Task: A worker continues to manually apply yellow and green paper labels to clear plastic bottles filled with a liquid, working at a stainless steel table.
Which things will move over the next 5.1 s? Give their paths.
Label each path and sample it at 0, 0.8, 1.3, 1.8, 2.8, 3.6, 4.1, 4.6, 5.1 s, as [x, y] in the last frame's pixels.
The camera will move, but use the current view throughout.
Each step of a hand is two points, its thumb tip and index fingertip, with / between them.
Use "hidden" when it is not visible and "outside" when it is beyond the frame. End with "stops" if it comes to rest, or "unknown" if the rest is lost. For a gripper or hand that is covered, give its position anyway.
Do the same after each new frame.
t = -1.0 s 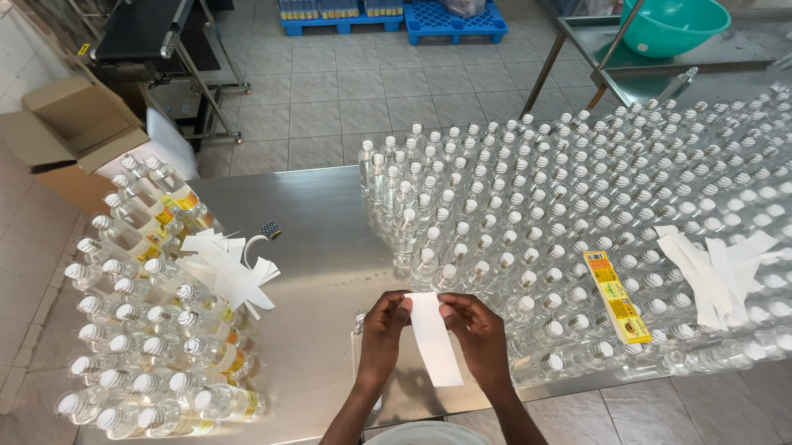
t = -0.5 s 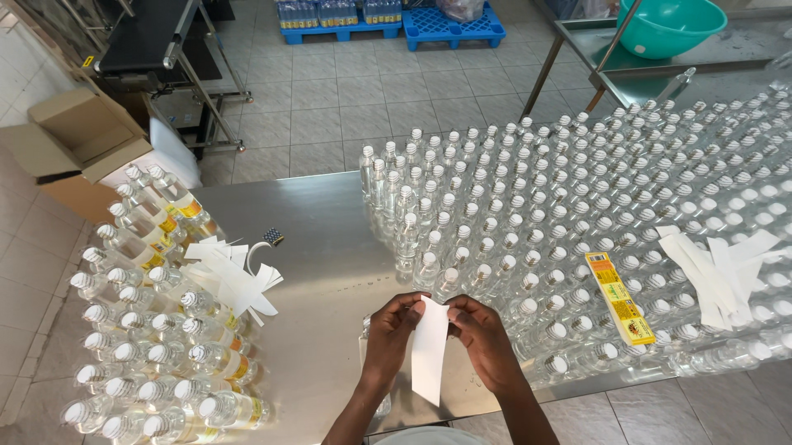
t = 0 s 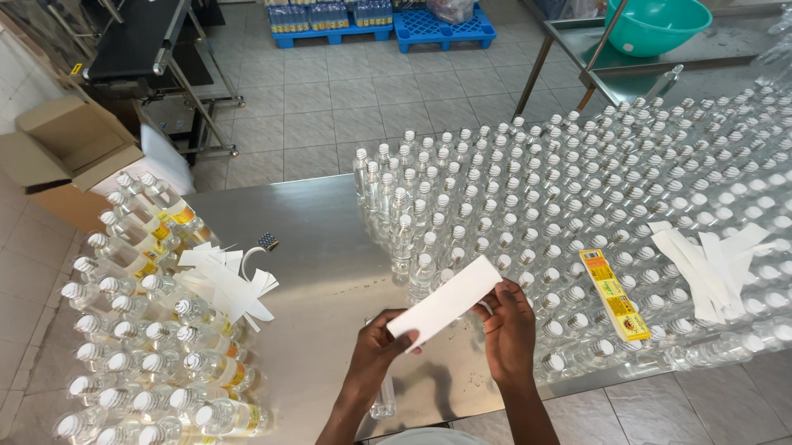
yellow and green paper label: [444, 304] [436, 320] [431, 350] [430, 314] [424, 313] [431, 325] [424, 313] [432, 324] [384, 324]
white label backing strip: [444, 304] [436, 320] [431, 350] [430, 314] [426, 312] [431, 325] [431, 318] [458, 315] [560, 314]
left hand: [418, 340]/[417, 323] [418, 322]/[416, 312] [415, 317]/[418, 308] [426, 328]/[432, 310] [386, 339]/[393, 339] [404, 316]/[410, 317] [423, 325]/[424, 321] [417, 327]/[421, 324] [349, 333]/[347, 319]
right hand: [502, 295]/[501, 292] [428, 335]/[435, 305] [440, 326]/[440, 313] [436, 330]/[434, 321] [471, 305]/[471, 298] [460, 325]/[455, 308] [427, 336]/[436, 309] [470, 307]/[468, 310] [618, 327]/[603, 333]

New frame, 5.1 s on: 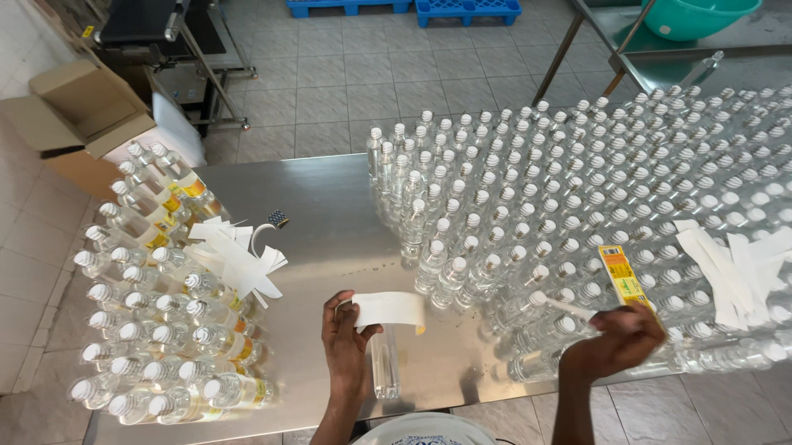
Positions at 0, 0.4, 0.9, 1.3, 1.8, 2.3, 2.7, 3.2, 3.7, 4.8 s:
yellow and green paper label: [390, 309] [392, 320] [400, 350] [399, 352] [393, 360] [392, 367] [389, 367] [387, 369] [379, 367] [327, 386]
white label backing strip: [572, 309] [415, 343] [448, 401] [444, 406] [454, 410] [442, 415] [438, 417] [434, 422] [430, 430] [352, 416]
clear plastic bottle with white cap: [384, 356] [384, 356] [384, 356] [384, 356] [384, 356] [384, 356] [384, 356] [384, 356] [356, 343] [229, 375]
left hand: [355, 315]/[353, 302] [374, 321]/[383, 304] [359, 313]/[371, 300] [405, 347]/[374, 303] [376, 362]/[363, 351] [374, 370]/[360, 359] [372, 370]/[358, 361] [371, 369]/[355, 359] [369, 367]/[358, 362] [329, 403]/[312, 368]
right hand: [632, 326]/[616, 331] [390, 356]/[409, 340] [419, 373]/[417, 377] [419, 378]/[426, 382] [429, 364]/[430, 366] [417, 372]/[422, 370] [411, 371]/[418, 368] [404, 373]/[412, 370] [400, 373]/[413, 355] [320, 408]/[319, 364]

